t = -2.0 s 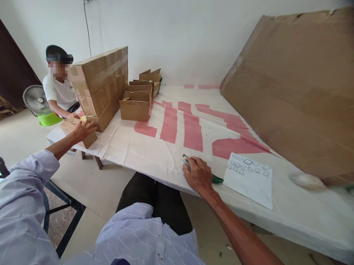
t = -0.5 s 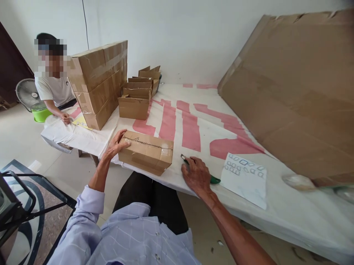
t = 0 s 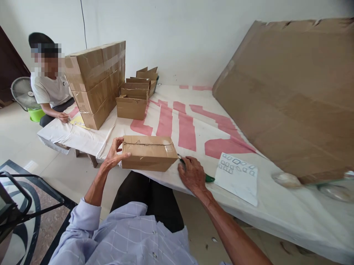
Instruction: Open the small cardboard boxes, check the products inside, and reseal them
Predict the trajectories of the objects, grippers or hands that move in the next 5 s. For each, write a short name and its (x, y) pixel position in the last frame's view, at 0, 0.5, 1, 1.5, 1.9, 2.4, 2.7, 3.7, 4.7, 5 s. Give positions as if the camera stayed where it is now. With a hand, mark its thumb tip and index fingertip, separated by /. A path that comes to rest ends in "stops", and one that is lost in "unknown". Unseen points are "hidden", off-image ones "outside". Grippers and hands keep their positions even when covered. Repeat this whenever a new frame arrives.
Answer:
small cardboard box: (148, 153) (148, 150) (149, 151) (159, 151) (158, 150) (164, 147) stops
green utility knife: (196, 169) (190, 163) (192, 163) hidden hidden hidden (200, 165) stops
left hand: (132, 154)/(125, 140) (129, 154)/(126, 141) (131, 159)/(128, 141) (150, 167)/(144, 133) (149, 168)/(143, 134) (164, 166)/(155, 135) (167, 165)/(159, 135) (169, 164)/(162, 136) stops
right hand: (180, 163)/(179, 157) (186, 163)/(184, 157) (188, 159)/(188, 152) (183, 153)/(174, 143) (183, 152)/(174, 144) (174, 140)/(164, 139) (169, 141)/(162, 142) (163, 143)/(161, 146) (164, 141)/(161, 144) (165, 141)/(162, 145)

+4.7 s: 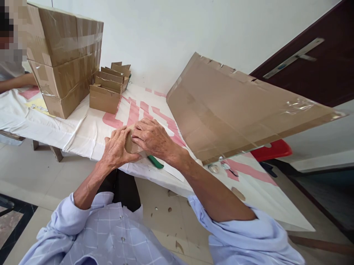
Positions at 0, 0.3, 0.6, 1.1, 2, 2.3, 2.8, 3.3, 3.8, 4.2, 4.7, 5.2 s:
small cardboard box: (134, 142) (135, 142) (135, 142) (135, 142) (120, 139) (113, 138) (112, 138) (113, 139) (113, 138) (113, 139) (118, 145) (118, 145)
small white sticker: hidden hidden hidden hidden (194, 159) (196, 164) (187, 155) (181, 154) (178, 154) (178, 155) hidden hidden
left hand: (137, 156)/(134, 131) (136, 155)/(134, 130) (138, 155)/(134, 130) (137, 155)/(133, 130) (109, 153)/(102, 123) (104, 157)/(100, 127) (104, 157)/(98, 128) (106, 157)/(99, 129) (105, 158)/(101, 129) (105, 158)/(100, 129) (102, 156)/(95, 129) (103, 155)/(94, 136)
right hand: (134, 136)/(131, 138) (135, 135)/(132, 140) (135, 133)/(132, 137) (133, 134)/(132, 138) (192, 159)/(192, 161) (196, 163)/(193, 166) (186, 155)/(185, 156) (181, 155)/(179, 156) (179, 155)/(176, 157) (179, 157)/(175, 156) (179, 156)/(175, 154) (140, 141)/(139, 139)

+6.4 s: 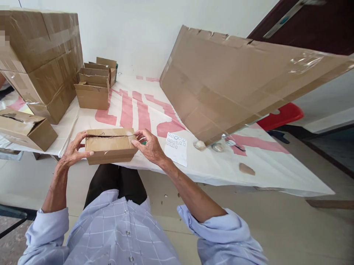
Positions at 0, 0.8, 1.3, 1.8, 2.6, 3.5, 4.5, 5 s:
green utility knife: (143, 142) (147, 145) (129, 139) (114, 136) (144, 132) (147, 145) (154, 153) (154, 153)
left hand: (94, 151)/(93, 135) (96, 153)/(96, 138) (98, 158)/(97, 140) (98, 159)/(97, 140) (98, 157)/(97, 141) (94, 153)/(90, 126) (98, 157)/(91, 127) (104, 149)/(100, 131)
right hand: (132, 140)/(134, 137) (147, 147)/(148, 147) (129, 139)/(125, 141) (112, 137)/(114, 139) (139, 133)/(146, 135) (144, 134)/(141, 133) (129, 162)/(134, 163) (124, 145)/(124, 139)

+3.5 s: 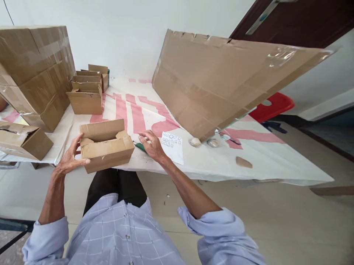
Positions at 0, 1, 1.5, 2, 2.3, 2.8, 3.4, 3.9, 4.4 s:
small cardboard box: (107, 147) (107, 151) (106, 150) (107, 149) (106, 150) (107, 150) (106, 150) (110, 149) (116, 147)
green utility knife: (142, 147) (148, 154) stops
pack of wet wipes: hidden (109, 149) (109, 149) (109, 149) (109, 149) (106, 151) (106, 151) (112, 144) (118, 123)
left hand: (89, 160)/(84, 133) (93, 163)/(86, 134) (99, 155)/(95, 137) (91, 149)/(86, 137) (75, 150)/(73, 138) (87, 170)/(82, 141) (98, 170)/(87, 140) (100, 166)/(92, 137) (96, 149)/(83, 126)
right hand: (138, 137)/(135, 136) (124, 166)/(129, 167) (119, 149)/(118, 143) (129, 136)/(121, 136) (128, 142)/(125, 147) (118, 153)/(114, 149) (115, 155)/(106, 148) (118, 144)/(108, 137) (125, 121)/(118, 110)

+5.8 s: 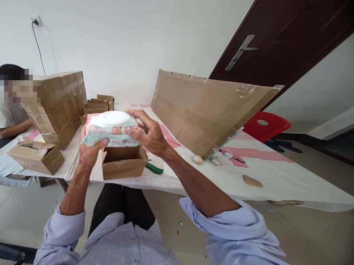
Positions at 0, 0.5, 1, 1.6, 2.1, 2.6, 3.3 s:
small cardboard box: (124, 161) (124, 161) (124, 161) (124, 161) (124, 161) (126, 159) (132, 169)
pack of wet wipes: (112, 129) (105, 122) (105, 132) (106, 121) (110, 103) (87, 128) (96, 134)
left hand: (109, 140)/(97, 118) (93, 117)/(96, 118) (97, 125)/(100, 132) (94, 113)/(100, 118) (99, 117)/(90, 89) (86, 134)/(75, 124) (96, 139)/(89, 130)
right hand: (126, 132)/(121, 112) (116, 105)/(112, 115) (113, 118)/(112, 126) (117, 106)/(114, 115) (135, 93)/(126, 80) (137, 145)/(139, 142) (136, 154)/(143, 153)

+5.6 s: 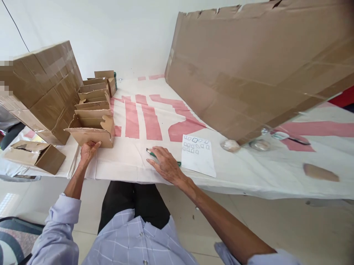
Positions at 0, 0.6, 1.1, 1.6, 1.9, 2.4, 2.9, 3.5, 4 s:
small cardboard box: (92, 130) (92, 122) (94, 110) stops
left hand: (101, 143)/(97, 146) (99, 131)/(95, 138) (100, 119)/(97, 125) unknown
right hand: (148, 158)/(146, 151) (157, 163)/(156, 155) (158, 163)/(157, 154) (158, 163)/(157, 154) (158, 162)/(156, 154) (158, 160)/(158, 154) (160, 164)/(160, 157) stops

